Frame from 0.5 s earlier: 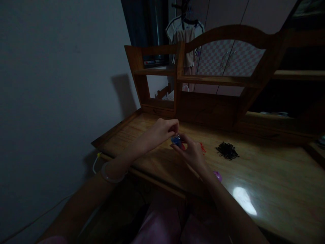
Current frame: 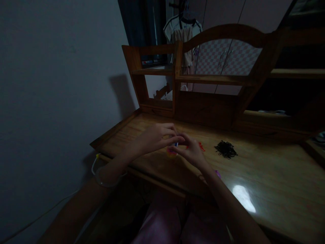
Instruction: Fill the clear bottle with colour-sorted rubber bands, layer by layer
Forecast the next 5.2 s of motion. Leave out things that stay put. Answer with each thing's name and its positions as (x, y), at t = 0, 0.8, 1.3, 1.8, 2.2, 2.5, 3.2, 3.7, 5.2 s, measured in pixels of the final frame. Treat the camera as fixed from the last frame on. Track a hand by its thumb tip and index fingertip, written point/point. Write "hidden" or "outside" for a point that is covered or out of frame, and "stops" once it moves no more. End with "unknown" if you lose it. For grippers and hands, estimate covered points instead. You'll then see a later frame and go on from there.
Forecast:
clear plastic bottle: (174, 146) (181, 137) (223, 123) (217, 133) (220, 134) (219, 134) (217, 135) (218, 134) (209, 138)
red rubber bands: (201, 146) (201, 146) (201, 146) (202, 146) (201, 147) (201, 147) (199, 148) (199, 149) (212, 130)
left hand: (181, 140)/(180, 142) (175, 113)/(178, 108) (194, 151)/(202, 143) (199, 147)/(202, 148) (199, 145)/(203, 145) (199, 144)/(202, 143) (196, 146)/(198, 144) (195, 145)/(197, 144) (209, 132)/(211, 131)
right hand: (170, 148)/(172, 138) (179, 138)/(181, 130) (221, 124)/(225, 116) (213, 136)/(216, 127) (222, 129)/(221, 127) (223, 129)/(220, 126) (215, 139)/(218, 131) (215, 137)/(217, 128) (205, 144)/(206, 135)

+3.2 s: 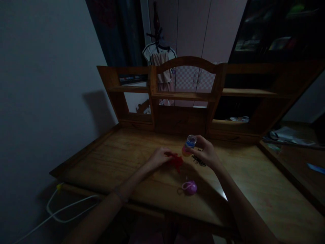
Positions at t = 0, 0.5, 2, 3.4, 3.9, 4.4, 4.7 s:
red rubber bands: (175, 161) (176, 161) (184, 142) (177, 161) (177, 161) (177, 161) (173, 152)
left hand: (174, 158)/(177, 156) (173, 158)/(176, 156) (183, 143)/(184, 142) (182, 138)/(182, 138) (175, 164)/(181, 158) (176, 162)/(179, 164) (172, 153)/(174, 151)
right hand: (188, 149)/(190, 142) (188, 147)/(189, 139) (181, 155)/(181, 147) (183, 153)/(183, 143) (188, 147)/(189, 139) (188, 147)/(189, 139) (186, 149)/(187, 141)

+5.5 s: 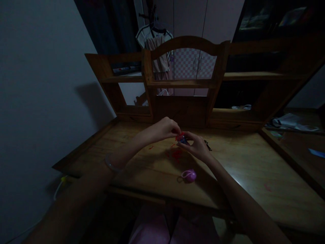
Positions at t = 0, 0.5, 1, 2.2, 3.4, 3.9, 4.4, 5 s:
left hand: (179, 136)/(182, 137) (174, 134)/(179, 137) (179, 134)/(181, 134) (178, 132)/(183, 131) (173, 125)/(178, 125) (180, 132)/(182, 133) (173, 126)/(175, 126) (180, 134)/(182, 135)

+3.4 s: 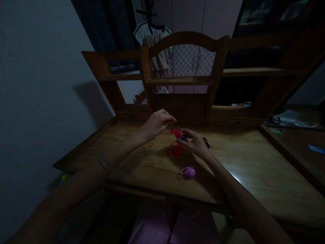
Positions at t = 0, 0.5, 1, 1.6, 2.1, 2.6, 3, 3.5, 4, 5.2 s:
left hand: (173, 122)/(177, 122) (180, 129)/(182, 131) (172, 124)/(175, 124) (180, 131)/(182, 132) (176, 129)/(181, 132) (177, 129)/(183, 136) (176, 124)/(180, 133) (181, 127)/(181, 138) (182, 127)/(181, 137) (180, 123)/(182, 134)

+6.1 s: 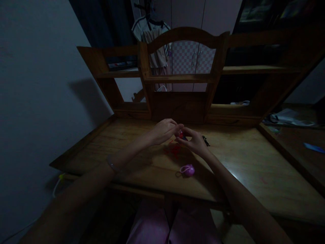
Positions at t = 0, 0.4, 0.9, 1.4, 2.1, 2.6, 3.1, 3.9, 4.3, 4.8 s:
clear plastic bottle: (181, 134) (179, 133) (180, 134) (180, 133) (188, 130) (189, 129) (188, 130) (181, 136) stops
red rubber bands: (174, 148) (174, 148) (174, 148) (174, 148) (174, 148) (176, 151) (176, 152) (177, 130) stops
left hand: (182, 125)/(180, 137) (166, 120)/(168, 125) (159, 146)/(163, 144) (153, 146)/(153, 145) (167, 146)/(167, 147) (176, 154)/(180, 150) (174, 153)/(178, 153) (175, 129)/(175, 128) (178, 130)/(179, 129) (174, 128)/(181, 131)
right hand: (177, 140)/(177, 132) (178, 139)/(178, 130) (178, 139)/(178, 129) (178, 139)/(179, 129) (186, 130)/(187, 124) (187, 129)/(188, 123) (186, 130)/(187, 124) (178, 140)/(178, 130) stops

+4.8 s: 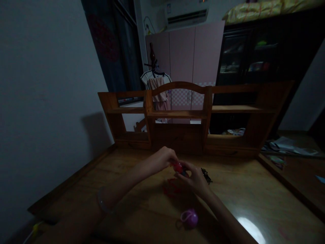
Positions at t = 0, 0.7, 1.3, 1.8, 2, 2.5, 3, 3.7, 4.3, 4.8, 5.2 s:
clear plastic bottle: (180, 169) (180, 169) (180, 169) (186, 165) (186, 165) (185, 167) (184, 166) (180, 169) stops
red rubber bands: (177, 166) (178, 166) (177, 166) (172, 190) (174, 192) (171, 190) (168, 187) (179, 165) stops
left hand: (173, 162)/(181, 165) (178, 161)/(181, 162) (177, 158)/(180, 160) (172, 181)/(176, 182) (177, 187)/(178, 185) unknown
right hand: (178, 175)/(177, 163) (177, 174)/(177, 163) (177, 174)/(177, 164) (183, 166)/(184, 158) (183, 166)/(184, 158) (182, 168)/(183, 159) (182, 168)/(183, 159) (177, 175)/(178, 163) stops

